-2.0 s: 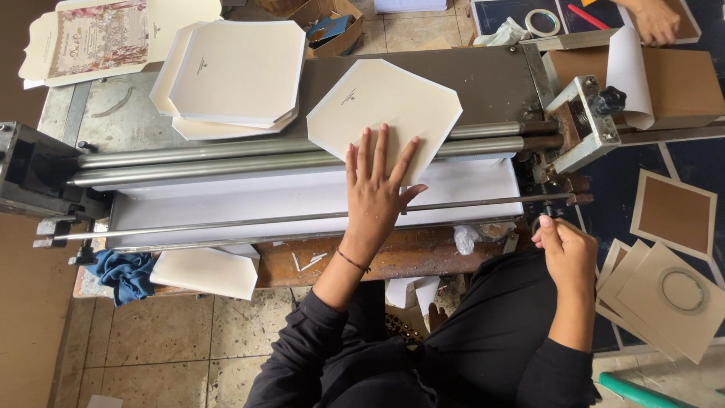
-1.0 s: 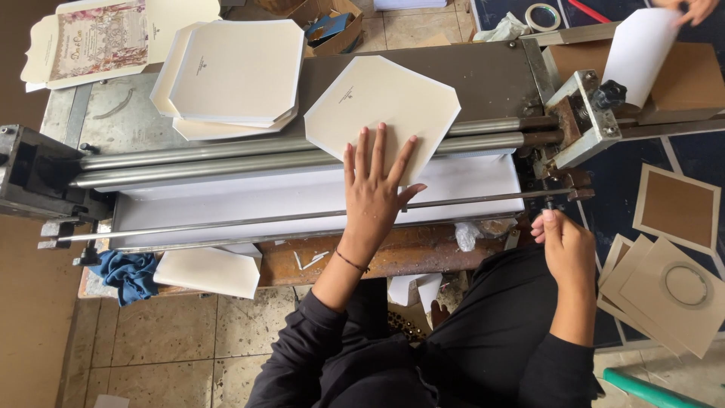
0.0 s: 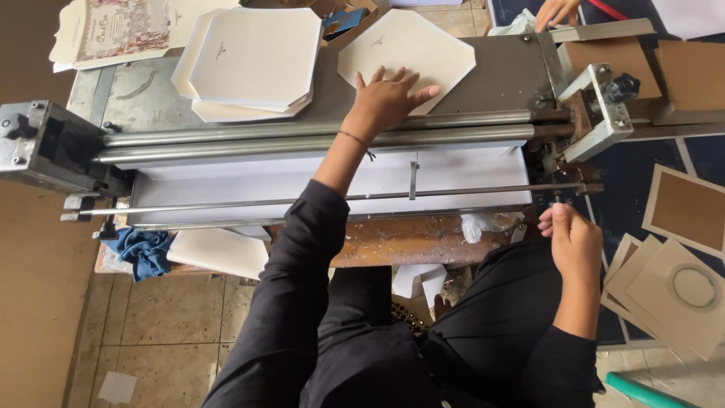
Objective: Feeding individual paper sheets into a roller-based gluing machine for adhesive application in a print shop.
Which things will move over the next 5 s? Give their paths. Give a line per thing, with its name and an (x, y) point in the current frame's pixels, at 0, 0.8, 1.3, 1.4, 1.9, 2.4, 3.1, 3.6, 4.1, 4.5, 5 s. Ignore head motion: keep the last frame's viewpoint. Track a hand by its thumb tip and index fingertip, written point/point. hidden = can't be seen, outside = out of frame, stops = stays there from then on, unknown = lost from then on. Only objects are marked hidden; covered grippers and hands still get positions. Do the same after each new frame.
cream octagonal paper sheet: (407, 61) (421, 135) (426, 201) (426, 204) (647, 104) (715, 33) (673, 57) stops
cream octagonal paper sheet: (254, 58) (254, 58) (263, 59) (262, 60) (351, 42) (399, 104) (419, 102) (399, 99) (403, 99) (401, 99) (395, 101)
left hand: (436, 92)/(419, 75) (337, 88)/(307, 48) (310, 97)/(293, 63) (299, 79)/(291, 59) (318, 113)/(355, 74) (380, 154)/(413, 130) (401, 159)/(435, 130) (392, 155)/(418, 124) (399, 157)/(423, 121) (408, 163)/(421, 121) (410, 167)/(417, 120)
right hand: (560, 205)/(543, 222) (448, 208)/(467, 179) (476, 226)/(469, 227) (481, 234)/(473, 235) (695, 195)/(713, 199) outside (615, 206)/(643, 195) (579, 204)/(581, 192) (570, 204)/(570, 194) (565, 204)/(563, 196) (564, 206)/(561, 198)

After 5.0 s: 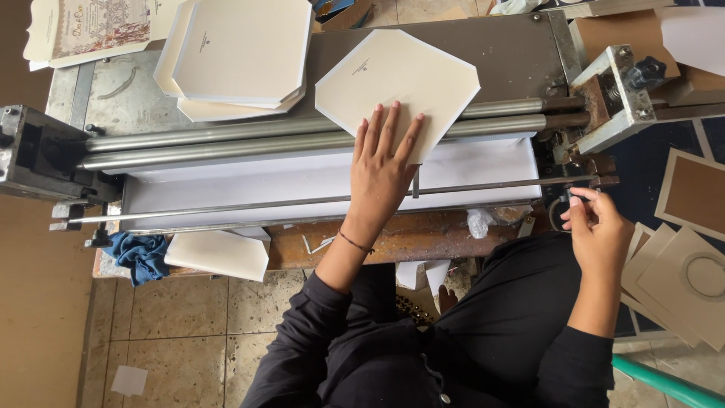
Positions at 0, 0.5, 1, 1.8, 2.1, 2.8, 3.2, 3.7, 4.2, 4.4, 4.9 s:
cream octagonal paper sheet: (397, 96) (395, 96) (395, 95) (413, 93) (410, 93) (405, 95) (404, 94) (403, 94) (404, 94) (403, 91) (399, 50)
left hand: (413, 163)/(420, 115) (411, 164)/(419, 116) (412, 165)/(419, 117) (443, 158)/(438, 114) (438, 163)/(434, 118) (434, 166)/(429, 121) (434, 166)/(430, 122) (434, 167)/(428, 122) (438, 169)/(428, 121) (443, 162)/(428, 107) (434, 94)/(413, 66)

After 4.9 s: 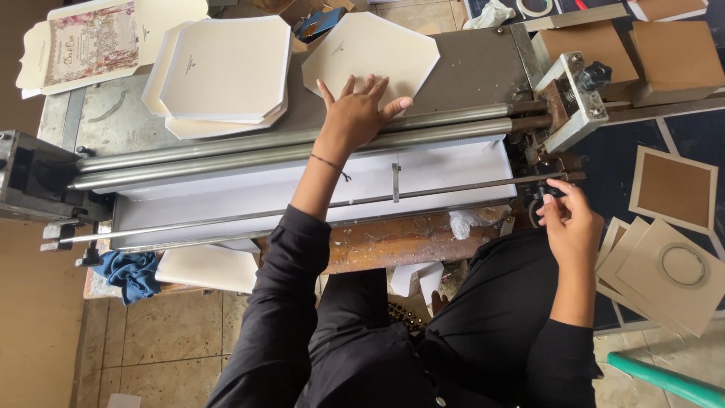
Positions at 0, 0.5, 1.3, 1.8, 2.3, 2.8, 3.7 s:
cream octagonal paper sheet: (372, 66) (391, 115) (406, 201) (562, 91) (669, 17) (625, 64) (625, 64)
cream octagonal paper sheet: (224, 69) (224, 69) (229, 70) (234, 70) (235, 64) (233, 66) (419, 88)
left hand: (405, 105)/(387, 80) (348, 104)/(324, 66) (266, 94)/(242, 70) (275, 100)/(242, 64) (279, 99)/(256, 70) (258, 85)/(254, 70) (397, 121)/(428, 100)
right hand: (549, 197)/(549, 183) (511, 190)/(516, 178) (471, 221)/(466, 223) unknown

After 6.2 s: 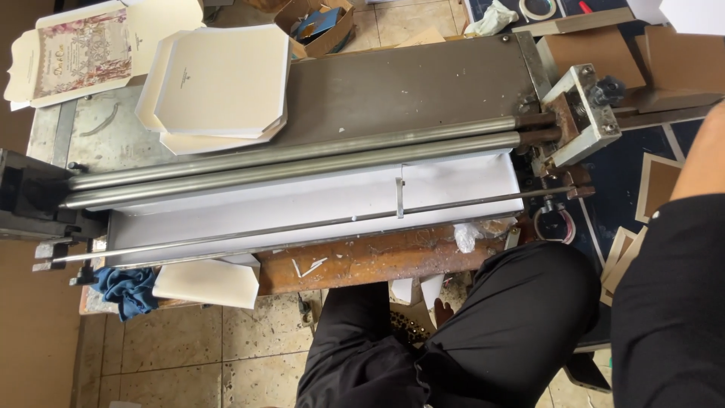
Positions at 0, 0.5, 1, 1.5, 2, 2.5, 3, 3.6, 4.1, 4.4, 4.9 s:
cream octagonal paper sheet: (222, 80) (222, 80) (222, 80) (222, 80) (222, 80) (225, 84) (374, 129) (460, 130) (385, 140) (368, 97) (388, 107)

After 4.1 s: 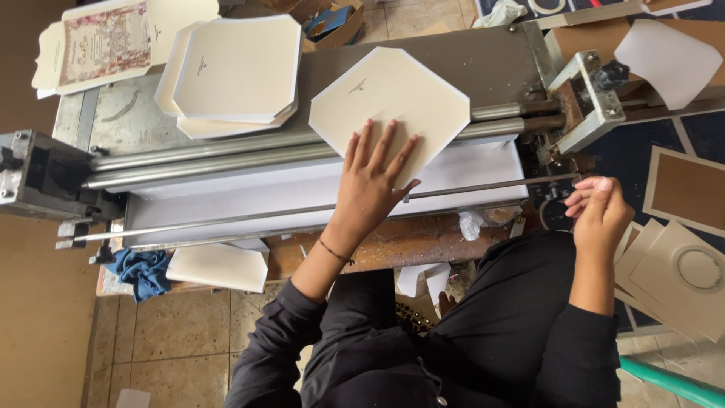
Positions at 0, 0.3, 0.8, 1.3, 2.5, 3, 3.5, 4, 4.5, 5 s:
cream octagonal paper sheet: (390, 116) (374, 75) (393, 84) (404, 155) outside (677, 71) stops
cream octagonal paper sheet: (237, 68) (237, 68) (237, 68) (237, 68) (374, 107) (385, 107) (423, 101) (457, 100) (446, 108) (377, 59)
left hand: (415, 183)/(416, 135) (407, 121)/(393, 93) (404, 116)/(398, 100) (306, 116)/(268, 71) (356, 159)/(393, 125) (373, 161)/(404, 126) (411, 156)/(445, 123) (444, 158)/(479, 124) (429, 169)/(469, 136) (421, 93)/(391, 76)
right hand: (607, 179)/(578, 186) (610, 180)/(578, 186) (594, 184)/(575, 189) (445, 200)/(443, 190) outside outside (603, 198)/(636, 182) (587, 198)/(609, 182) (587, 199)/(607, 184) (595, 196)/(602, 183)

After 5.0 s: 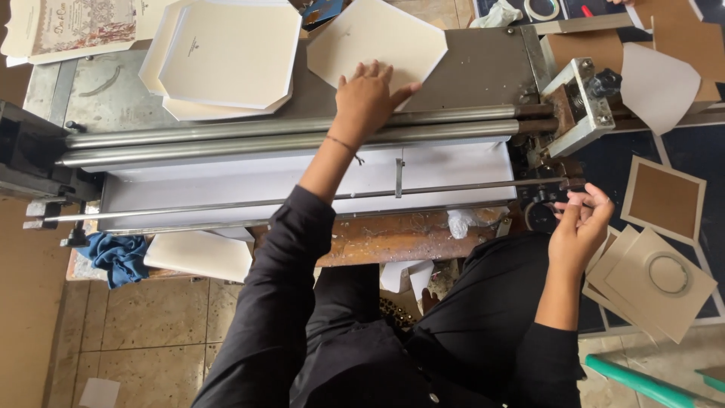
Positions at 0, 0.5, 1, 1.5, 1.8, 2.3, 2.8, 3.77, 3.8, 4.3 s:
cream octagonal paper sheet: (377, 50) (391, 91) (402, 151) (428, 184) (579, 120) (624, 139) (620, 141) (662, 198) (663, 201) (675, 161)
cream octagonal paper sheet: (230, 54) (230, 54) (230, 54) (240, 53) (269, 28) (397, 94) (436, 97) (385, 97) stops
left hand: (419, 88)/(389, 69) (371, 91)/(352, 64) (306, 107)/(265, 62) (256, 64)/(247, 58) (278, 76)/(293, 31) (390, 151)/(430, 120) (424, 153)/(466, 127) (393, 159)/(416, 119) (394, 161)/(416, 119) (411, 164)/(418, 125)
right hand: (580, 200)/(587, 188) (557, 200)/(564, 186) (442, 190)/(436, 180) (508, 209)/(502, 213) (600, 194)/(608, 198) (601, 211)/(619, 207) (598, 211)/(615, 207) (627, 216)/(625, 227) (629, 217)/(626, 226) (651, 201)/(658, 207)

